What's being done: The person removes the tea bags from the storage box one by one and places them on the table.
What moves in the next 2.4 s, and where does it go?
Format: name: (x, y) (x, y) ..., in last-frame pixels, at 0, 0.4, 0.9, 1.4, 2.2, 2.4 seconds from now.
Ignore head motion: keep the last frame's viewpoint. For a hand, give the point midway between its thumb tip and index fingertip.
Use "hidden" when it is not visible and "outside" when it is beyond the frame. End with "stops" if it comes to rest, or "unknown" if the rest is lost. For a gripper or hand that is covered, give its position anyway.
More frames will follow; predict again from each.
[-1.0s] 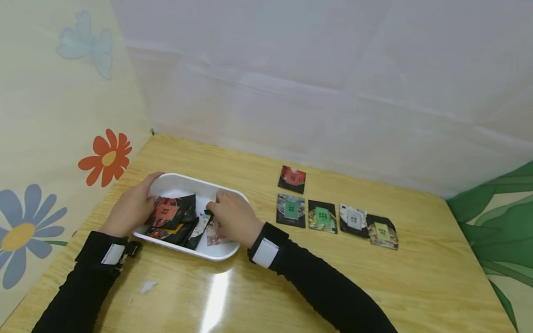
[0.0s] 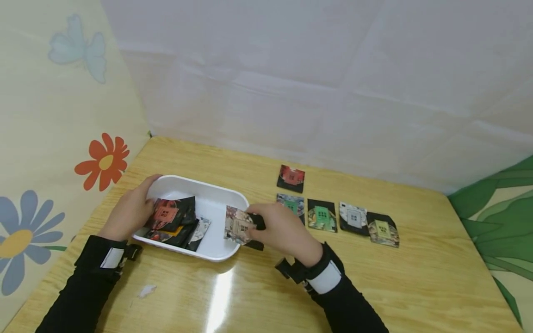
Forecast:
beige and black tea bag: (243, 228) (256, 216) (309, 171) (323, 181) (318, 182) (323, 181)
right hand: (256, 228) (273, 219) (328, 178) (344, 183) (333, 184) (293, 183)

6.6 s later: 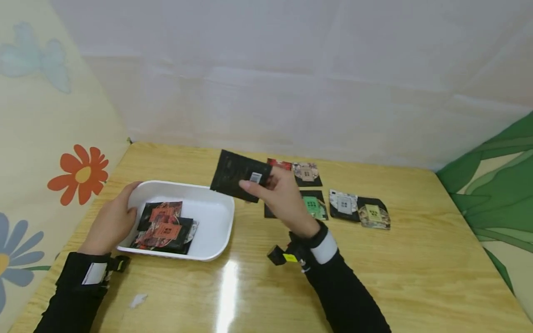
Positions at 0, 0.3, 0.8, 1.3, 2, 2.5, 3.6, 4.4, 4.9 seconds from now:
red and black tea bag: (241, 176) (291, 163) (338, 154) (338, 175) stops
red and black tea bag: (162, 236) (162, 236) (162, 236) (162, 236) (162, 236) (162, 236) (158, 235) (163, 230) (184, 230)
right hand: (257, 185) (313, 168) (355, 158) (358, 178) (350, 187) (322, 182) (176, 239) (188, 238) (207, 232)

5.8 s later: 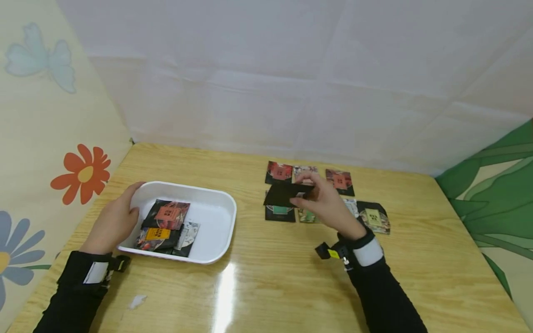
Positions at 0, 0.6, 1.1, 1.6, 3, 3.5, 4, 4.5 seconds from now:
red and black tea bag: (287, 194) (380, 184) (370, 186) stops
right hand: (304, 193) (400, 186) (389, 192) (382, 195) (191, 244) (177, 245) (181, 244) (183, 227)

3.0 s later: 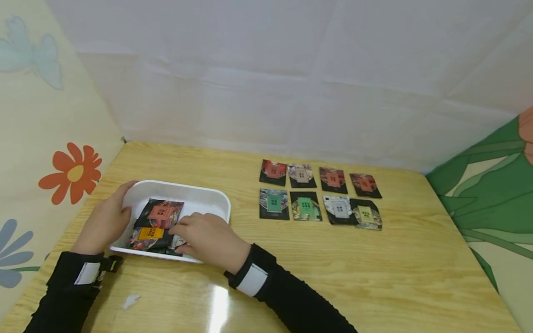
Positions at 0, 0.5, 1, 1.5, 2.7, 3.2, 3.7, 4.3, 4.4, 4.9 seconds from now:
orange-labelled tea bag: (151, 236) (151, 236) (149, 234) (151, 224) (280, 241) (277, 235) (272, 236) stops
right hand: (184, 243) (171, 245) (175, 243) (177, 226) (291, 252) (290, 254) (259, 251) (170, 247) (170, 239) (187, 227)

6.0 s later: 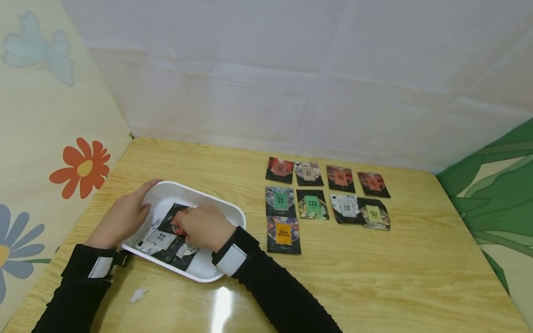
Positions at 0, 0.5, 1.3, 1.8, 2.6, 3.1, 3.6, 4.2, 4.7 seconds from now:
salmon red and black tea bag: (174, 220) (172, 218) (225, 212) (291, 226) (316, 235) stops
right hand: (194, 232) (195, 218) (248, 216) (311, 234) (335, 243) (329, 249) (315, 251) (230, 246) (169, 234)

